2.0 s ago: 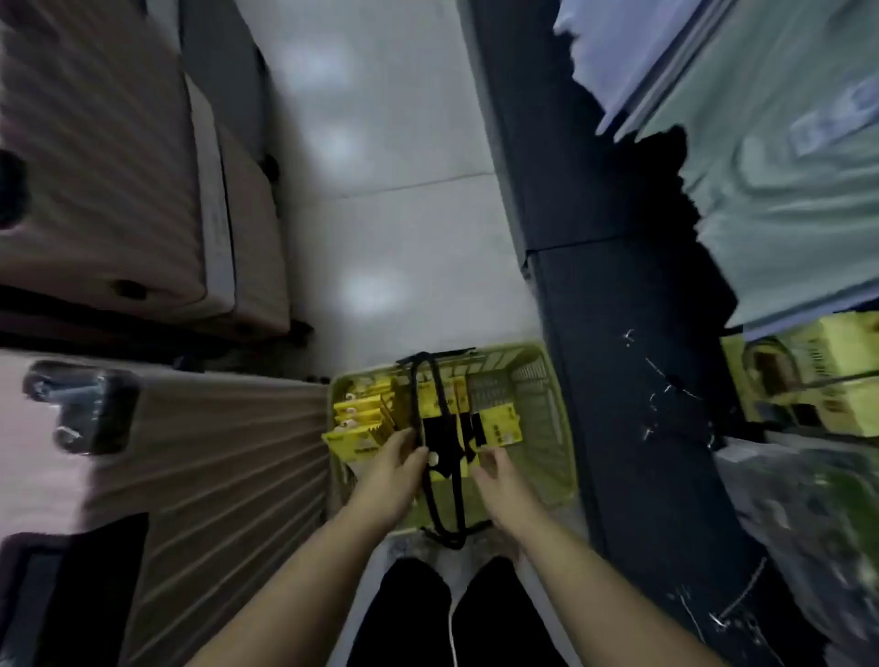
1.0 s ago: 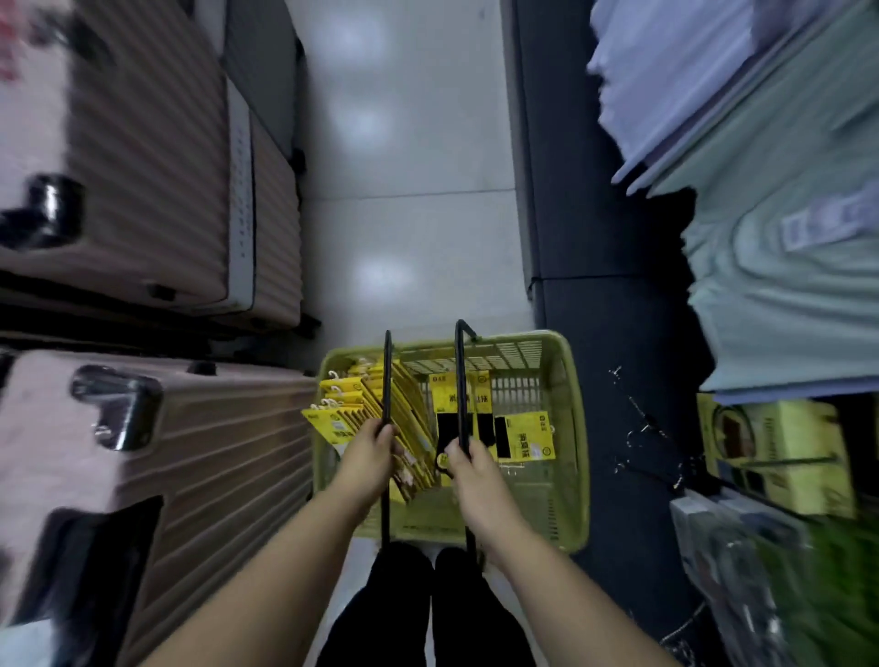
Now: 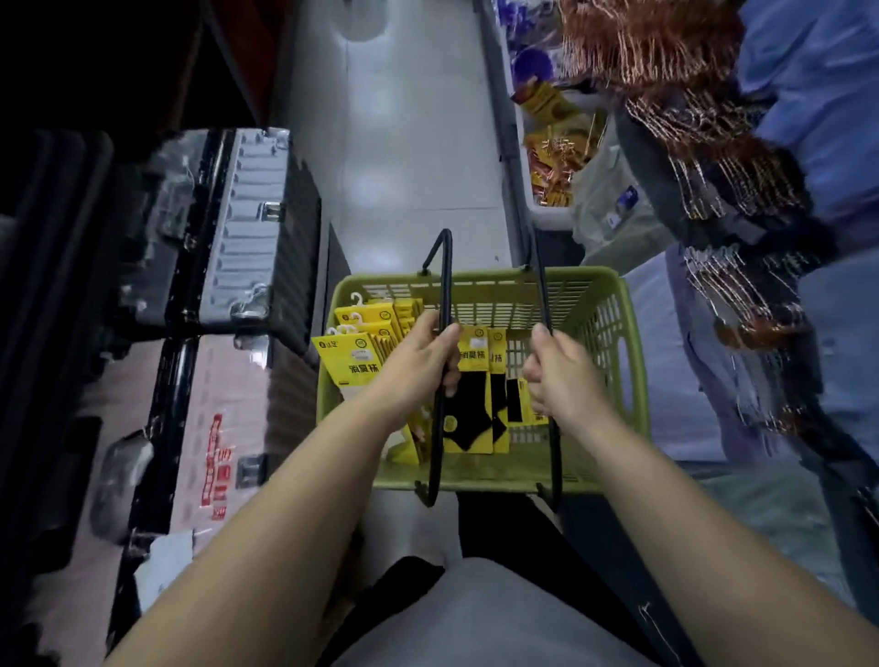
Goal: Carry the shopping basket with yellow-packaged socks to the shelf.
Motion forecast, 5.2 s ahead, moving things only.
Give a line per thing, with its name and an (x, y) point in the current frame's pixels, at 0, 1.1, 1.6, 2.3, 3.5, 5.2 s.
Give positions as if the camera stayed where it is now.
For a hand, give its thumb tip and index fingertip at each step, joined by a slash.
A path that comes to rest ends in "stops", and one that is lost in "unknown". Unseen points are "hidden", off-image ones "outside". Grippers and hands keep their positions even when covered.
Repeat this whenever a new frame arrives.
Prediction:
green shopping basket with black handles: (481, 382) outside outside outside outside outside
left hand: (455, 328)/(461, 334) outside outside outside outside outside
right hand: (536, 323)/(528, 354) outside outside outside outside outside

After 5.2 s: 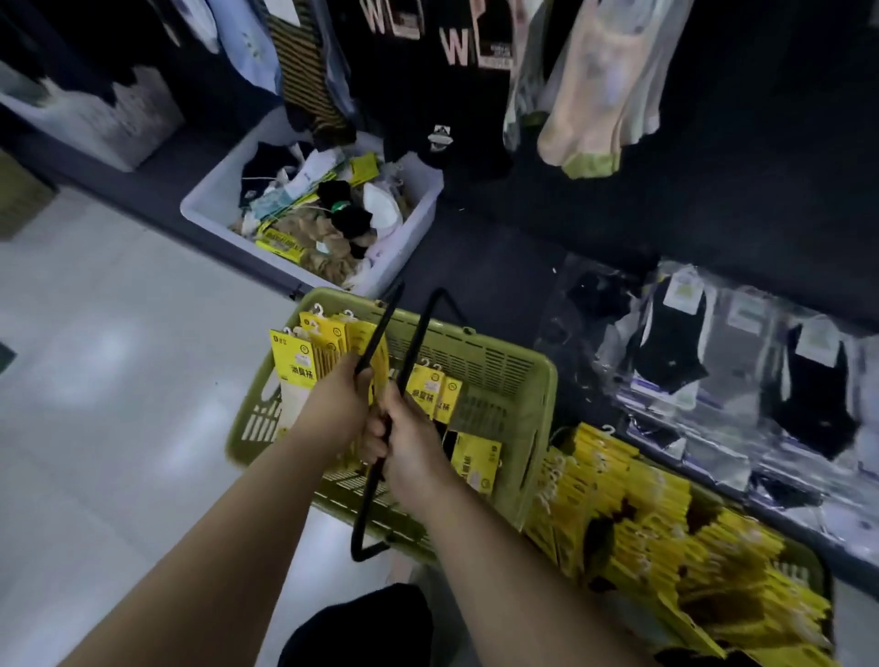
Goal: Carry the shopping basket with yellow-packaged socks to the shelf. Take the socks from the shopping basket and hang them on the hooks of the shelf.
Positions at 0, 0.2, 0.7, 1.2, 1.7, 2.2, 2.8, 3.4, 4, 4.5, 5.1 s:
green shopping basket with black handles: (398, 426) (423, 447) (439, 501) (414, 494) (417, 492) (402, 482) stops
bunch of yellow sock packs: hidden hidden hidden hidden hidden (539, 574) (539, 574) (556, 554) (547, 548) (552, 546) (644, 563)
left hand: (362, 367)/(361, 368) (359, 373)/(363, 390) unknown
right hand: (385, 385)/(376, 406) (367, 388)/(367, 416) (403, 406)/(399, 438) (356, 417)/(362, 451) (459, 444)/(452, 447) (493, 508)/(535, 462) (527, 583)/(554, 525) (553, 545)/(598, 490) (534, 565)/(577, 524) (547, 567)/(578, 533) (693, 584)/(704, 532)

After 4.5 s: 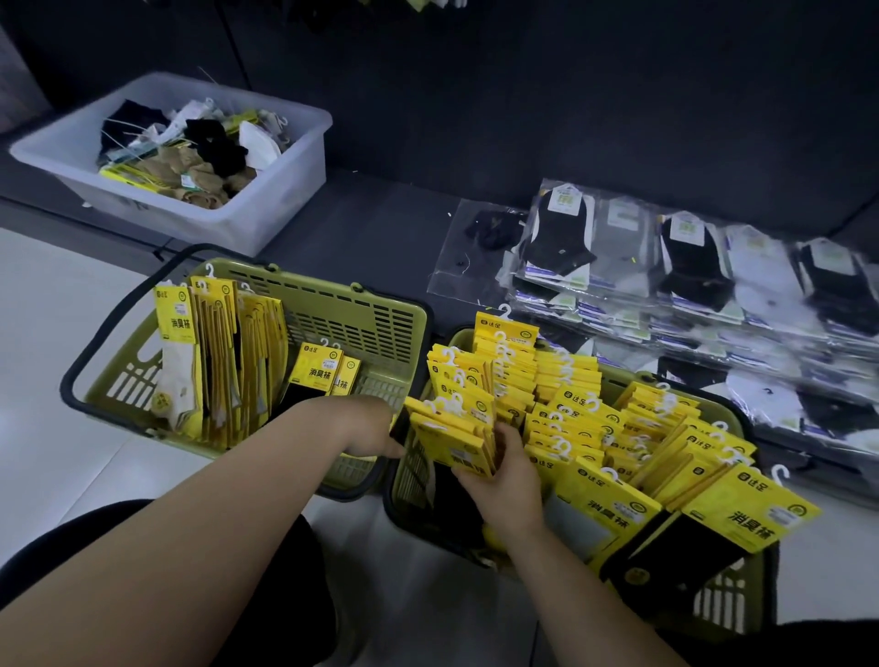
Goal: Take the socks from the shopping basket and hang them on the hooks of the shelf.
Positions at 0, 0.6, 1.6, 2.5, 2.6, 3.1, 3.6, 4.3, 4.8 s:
bunch of yellow sock packs: (456, 447) (532, 366) (500, 198) (368, 137) (374, 130) (405, 135) (401, 136) (387, 143) (363, 144)
black no-show socks on yellow card: hidden (579, 373) (586, 187) outside outside outside outside outside hidden
pale pink socks on yellow card: hidden hidden (507, 169) (373, 96) (376, 82) (417, 68) (438, 100) (511, 39) outside
white butterfly socks on yellow card: hidden hidden hidden hidden hidden hidden hidden (389, 96) (376, 113)
left hand: (406, 444)/(384, 422) (531, 360)/(512, 315) (511, 157)/(496, 155) (351, 106)/(329, 94) (354, 97)/(336, 87) (401, 79)/(380, 80) (404, 79)/(403, 88) (352, 94)/(346, 94) (342, 104)/(325, 90)
right hand: (451, 466)/(483, 422) (577, 337)/(585, 305) (608, 46)/outside outside outside outside outside outside outside

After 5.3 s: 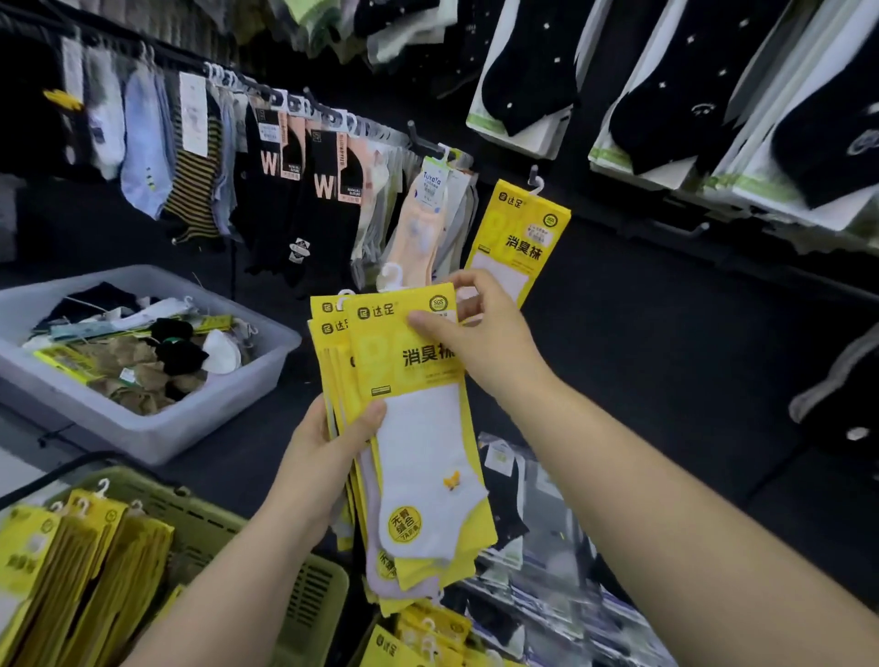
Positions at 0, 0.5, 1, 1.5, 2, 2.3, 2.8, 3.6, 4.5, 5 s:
bunch of yellow sock packs: (401, 447) (384, 440) (359, 422) (391, 434) (351, 424) (349, 418) (384, 434) (336, 404) (329, 394) (342, 402)
white butterfly socks on yellow card: (422, 426) (468, 415) (492, 292) (509, 273) (509, 273) hidden hidden hidden hidden hidden
grey socks with red emblem on yellow card: hidden (398, 425) (379, 419) (412, 429) (504, 301) (476, 283) (499, 266) hidden hidden hidden
lilac socks on yellow card: hidden hidden hidden hidden (361, 435) (358, 437) (395, 455) (484, 294) (499, 240) hidden
grey socks with red emblem on yellow card: hidden hidden hidden hidden hidden hidden hidden (337, 403) (378, 381) (470, 279)
left hand: (386, 399)/(372, 379) (381, 397)/(373, 377) (349, 394)/(337, 367) (384, 397)/(369, 368) (352, 379)/(342, 355) (348, 385)/(341, 361) (381, 396)/(370, 366) (326, 361)/(326, 340) (316, 351)/(326, 330) (334, 374)/(343, 357)
right hand: (406, 310)/(434, 290) (494, 310)/(493, 285) (527, 182)/(518, 195) (388, 331)/(424, 308) (561, 188)/(551, 190) (538, 206)/(537, 195) (398, 344)/(422, 322) (529, 192)/(526, 190) (459, 286)/(472, 268) (540, 182)/(539, 178)

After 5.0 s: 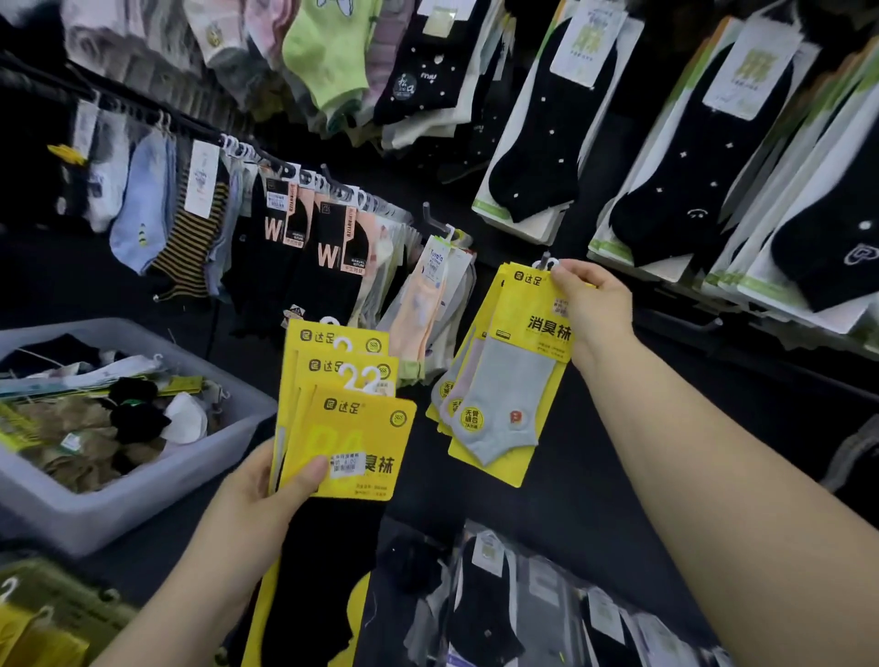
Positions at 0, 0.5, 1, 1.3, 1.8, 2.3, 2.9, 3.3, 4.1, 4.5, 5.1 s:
bunch of yellow sock packs: (330, 495) (340, 509) (333, 485) (323, 503) (350, 511) (382, 517) (343, 490) (373, 509) hidden hidden hidden
grey socks with red emblem on yellow card: (511, 374) (489, 356) (489, 356) (489, 356) hidden hidden hidden hidden hidden hidden hidden
plain black socks on yellow card: (330, 529) (343, 546) (407, 508) (505, 384) (493, 364) (510, 351) hidden hidden hidden hidden hidden
black socks with yellow emblem on yellow card: hidden hidden (327, 516) (320, 539) (345, 547) (385, 556) (503, 380) (511, 342) (511, 342) hidden hidden
lilac socks on yellow card: hidden hidden hidden hidden hidden hidden (343, 509) (377, 535) (513, 380) (498, 363) (513, 324)
grey socks with red emblem on yellow card: hidden hidden hidden hidden hidden hidden hidden hidden (352, 497) (380, 505) (437, 477)
left hand: (324, 462)/(335, 441) (335, 461)/(343, 441) (326, 449)/(343, 430) (311, 445)/(328, 435) (338, 455)/(356, 444) (372, 457)/(391, 449) (325, 447)/(349, 440) (359, 457)/(380, 454) (327, 453)/(356, 469) (356, 461)/(382, 477) (391, 489)/(413, 479)
right hand: (549, 268)/(549, 264) (514, 314)/(530, 305) (467, 368)/(452, 367) (563, 280)/(551, 278) (527, 300)/(549, 288) (431, 421)/(445, 406) (544, 276)/(536, 281) (392, 392)/(425, 374) (547, 272)/(535, 276) (536, 288)/(555, 278) (473, 349)/(464, 352)

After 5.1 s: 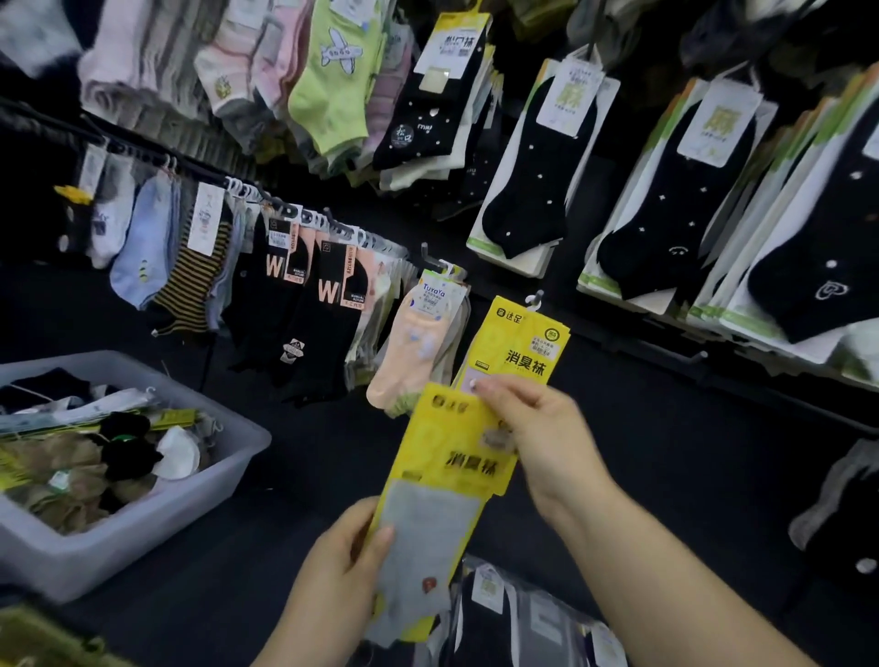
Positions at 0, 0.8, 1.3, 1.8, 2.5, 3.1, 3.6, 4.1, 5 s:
grey socks with red emblem on yellow card: (437, 509) (482, 397) (500, 378) (493, 421) stops
left hand: (394, 523)/(416, 512) (390, 547)/(415, 523) (410, 535)/(428, 513) outside outside outside outside outside outside
right hand: (473, 382)/(465, 385) (512, 360)/(520, 326) (489, 387)/(497, 344) outside outside outside outside outside outside

